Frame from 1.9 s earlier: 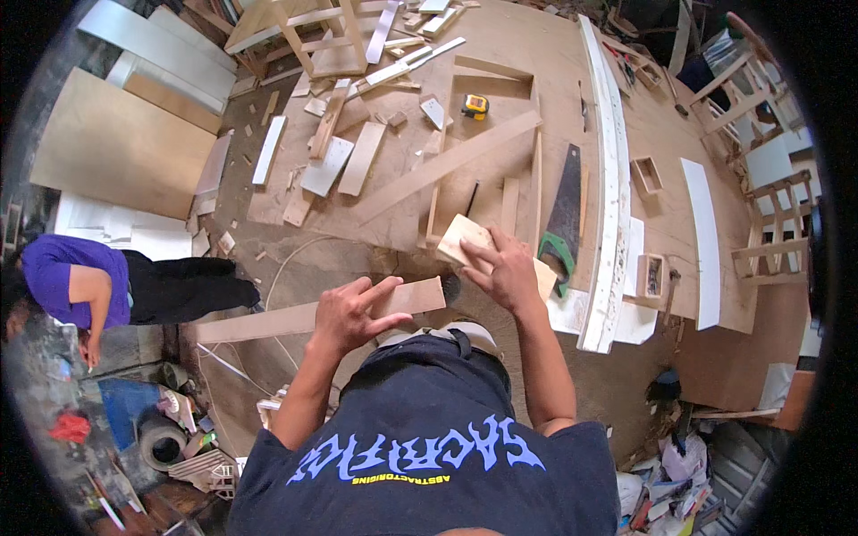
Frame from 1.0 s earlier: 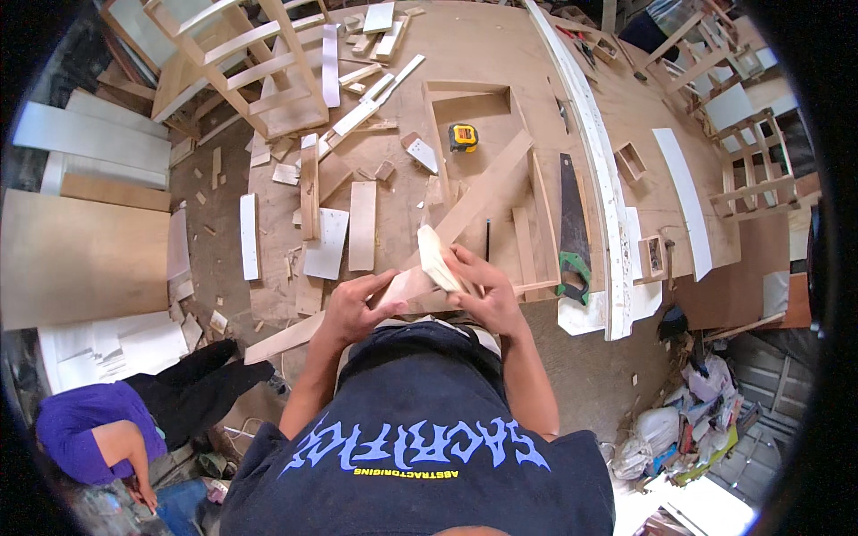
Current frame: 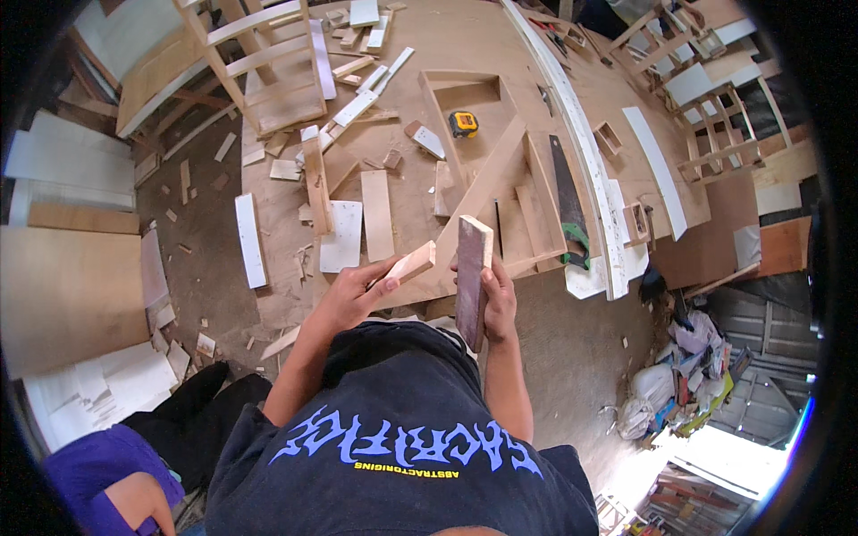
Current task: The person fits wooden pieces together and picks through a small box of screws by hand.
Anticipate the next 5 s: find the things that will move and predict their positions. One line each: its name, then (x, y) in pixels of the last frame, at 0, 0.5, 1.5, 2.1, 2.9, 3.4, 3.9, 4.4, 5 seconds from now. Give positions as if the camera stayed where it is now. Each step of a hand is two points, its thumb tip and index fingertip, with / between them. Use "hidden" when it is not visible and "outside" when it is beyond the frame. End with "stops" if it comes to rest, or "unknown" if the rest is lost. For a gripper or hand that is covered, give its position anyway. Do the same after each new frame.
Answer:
long thin wooden strip: (369, 288) (350, 298) (335, 322) (342, 320) (362, 302) (372, 306) (364, 309) (392, 350) (378, 397)
wooden sanding block with purple sandpaper: (473, 279) (437, 281) (405, 270) (425, 265) (457, 277) (475, 295) (467, 312) (477, 354) (463, 392)
left hand: (396, 279)/(402, 261) (346, 276)/(370, 304) (359, 299)/(364, 288) (360, 293)/(364, 283) (363, 285)/(373, 312) (376, 285)/(388, 303) (361, 293)/(376, 308) (396, 347)/(399, 358) (398, 394)/(396, 374)
right hand: (480, 271)/(474, 244) (451, 269)/(431, 243) (405, 290)/(408, 255) (408, 280)/(407, 248) (439, 292)/(464, 255) (502, 280)/(484, 258) (503, 290)/(465, 276) (510, 340)/(479, 317) (459, 404)/(465, 350)

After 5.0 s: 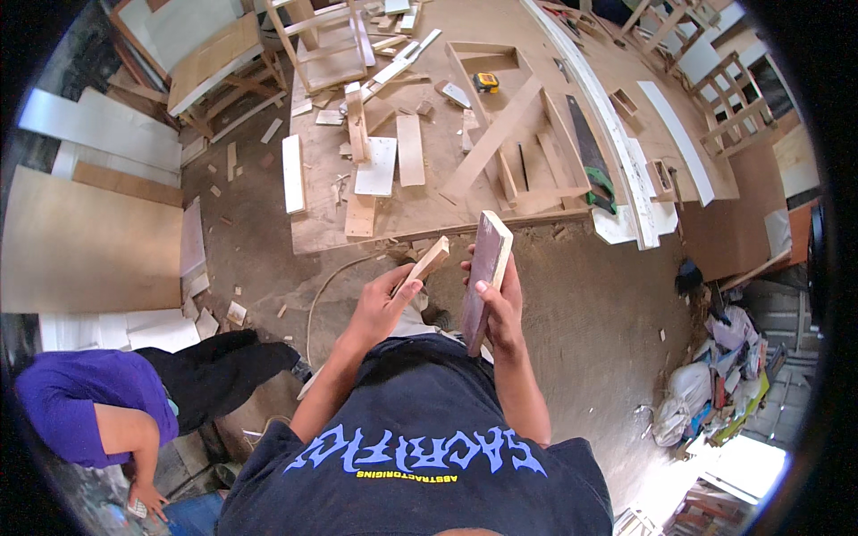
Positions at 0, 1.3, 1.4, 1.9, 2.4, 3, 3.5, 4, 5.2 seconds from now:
long thin wooden strip: (397, 291) (400, 307) (399, 306) (392, 296) (376, 257) (340, 219) (337, 194) (336, 202) (336, 184)
wooden sanding block with purple sandpaper: (487, 279) (506, 297) (505, 296) (496, 286) (456, 222) (446, 153) (412, 169) (397, 177) (387, 138)
left hand: (418, 283)/(417, 271) (438, 299)/(428, 273) (438, 299)/(428, 274) (430, 286)/(420, 264) (396, 225)/(395, 264) (367, 185)/(361, 226) (352, 172)/(345, 216) (356, 174)/(351, 211) (347, 170)/(352, 188)
right hand: (481, 284)/(487, 239) (525, 301)/(499, 254) (524, 300)/(497, 254) (517, 293)/(481, 247) (438, 232)/(437, 199) (422, 178)/(427, 141) (401, 187)/(397, 151) (386, 193)/(383, 156) (370, 153)/(383, 133)

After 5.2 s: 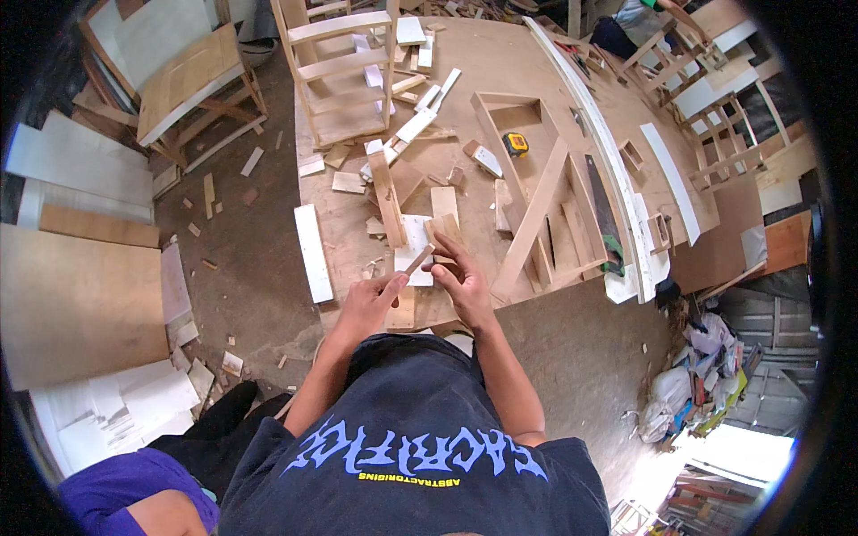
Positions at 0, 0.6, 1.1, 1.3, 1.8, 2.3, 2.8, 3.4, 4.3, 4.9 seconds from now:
long thin wooden strip: (386, 289) (387, 294) (382, 296) (383, 290) (366, 287) (367, 289) (370, 277) (368, 275) (362, 278) (362, 283)
wooden sanding block with purple sandpaper: (448, 244) (447, 248) (466, 252) (456, 256) (453, 253) (445, 253) (463, 246) (459, 246) (441, 207) (467, 228)
left hand: (403, 279)/(400, 288) (400, 283)/(396, 281) (396, 286)/(395, 280) (406, 279)/(405, 272) (398, 272)/(393, 265) (401, 269)/(399, 265) (394, 266)/(402, 266) (376, 242)/(403, 254) (371, 233)/(388, 258) (367, 241)/(381, 266)
right hand: (433, 265)/(439, 233) (442, 278)/(465, 246) (463, 277)/(472, 242) (457, 299)/(465, 254) (457, 286)/(462, 250) (453, 285)/(461, 247) (451, 285)/(467, 252) (446, 283)/(463, 252) (426, 243)/(433, 217) (449, 255)/(471, 228)

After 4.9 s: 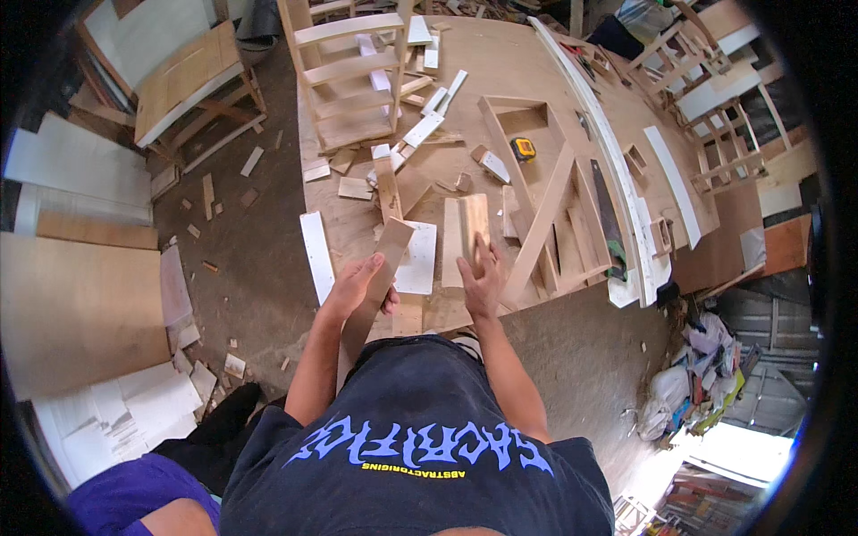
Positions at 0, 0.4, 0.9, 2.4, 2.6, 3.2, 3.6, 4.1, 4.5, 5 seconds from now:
long thin wooden strip: (373, 295) (366, 290) (372, 292) (378, 303) (378, 303) (377, 312) (373, 320) (367, 325) (365, 307) (369, 307)
wooden sanding block with purple sandpaper: (476, 237) (466, 248) (447, 258) (462, 258) (461, 253) (462, 265) (462, 265) (462, 265) (462, 265) (462, 257)
left hand: (378, 253)/(391, 277) (369, 246)/(387, 269) (382, 256)/(394, 274) (385, 269)/(397, 294) (383, 269)/(394, 296) (387, 271)/(396, 292) (390, 279)/(393, 300) (396, 287)/(392, 312) (371, 277)/(381, 303) (376, 270)/(389, 286)
right hand: (457, 264)/(480, 238) (454, 288)/(477, 250) (431, 303)/(453, 251) (446, 280)/(470, 251) (450, 274)/(468, 247) (435, 285)/(435, 276) (438, 296)/(442, 288) (442, 306)/(446, 303) (453, 277)/(452, 277) (444, 283)/(473, 253)

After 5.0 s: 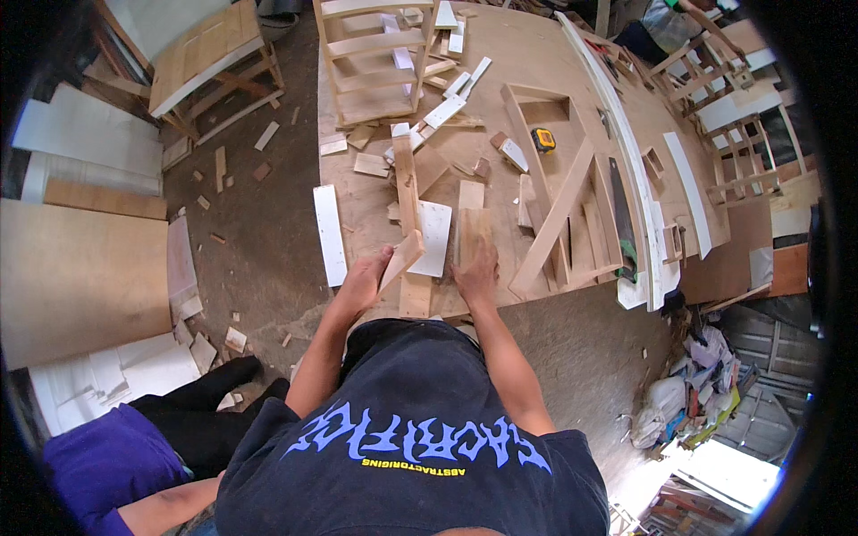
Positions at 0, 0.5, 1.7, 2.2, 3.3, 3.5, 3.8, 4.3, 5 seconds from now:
long thin wooden strip: (378, 284) (368, 287) (357, 299) (384, 321) (416, 343) (389, 330) (368, 313) (368, 288) (531, 320)
wooden sanding block with purple sandpaper: (476, 241) (458, 247) (475, 265) (486, 279) (506, 291) (493, 285) (452, 273) (466, 238) (463, 250)
left hand: (389, 247)/(400, 265) (392, 244)/(390, 268) (409, 257)/(405, 262) (438, 301)/(428, 287) (470, 323)/(474, 293) (442, 313)/(446, 286) (415, 296)/(423, 272) (433, 288)/(436, 260) (524, 342)/(518, 301)
right hand: (455, 267)/(486, 239) (461, 299)/(470, 243) (479, 277)/(478, 248) (470, 296)/(477, 250) (505, 327)/(501, 277) (484, 322)/(483, 271) (453, 305)/(454, 261) (454, 259)/(477, 234) (599, 320)/(600, 301)

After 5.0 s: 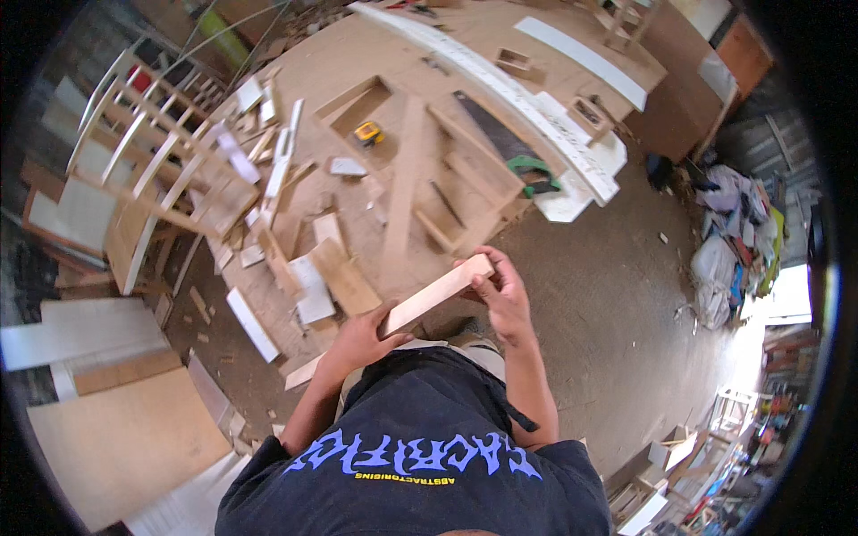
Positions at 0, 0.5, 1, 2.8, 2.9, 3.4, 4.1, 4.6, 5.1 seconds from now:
long thin wooden strip: (398, 316) (540, 263) (612, 224) (550, 297) (534, 307) (460, 305) (335, 285) (333, 305) (337, 330)
left hand: (411, 338)/(394, 301) (531, 291)/(514, 253) (610, 242)/(596, 210) (545, 353)/(531, 353) (522, 365)/(512, 361) (443, 381)/(435, 366) (317, 342)/(307, 330) (299, 345)/(297, 341) (306, 356)/(306, 348)
right hand: (473, 275)/(476, 250) (627, 232)/(632, 211) (667, 224)/(664, 216) (566, 255)/(555, 223) (544, 261)/(539, 239) (472, 244)/(466, 235) (346, 255)/(353, 247) (343, 292)/(354, 286) (347, 313)/(362, 306)

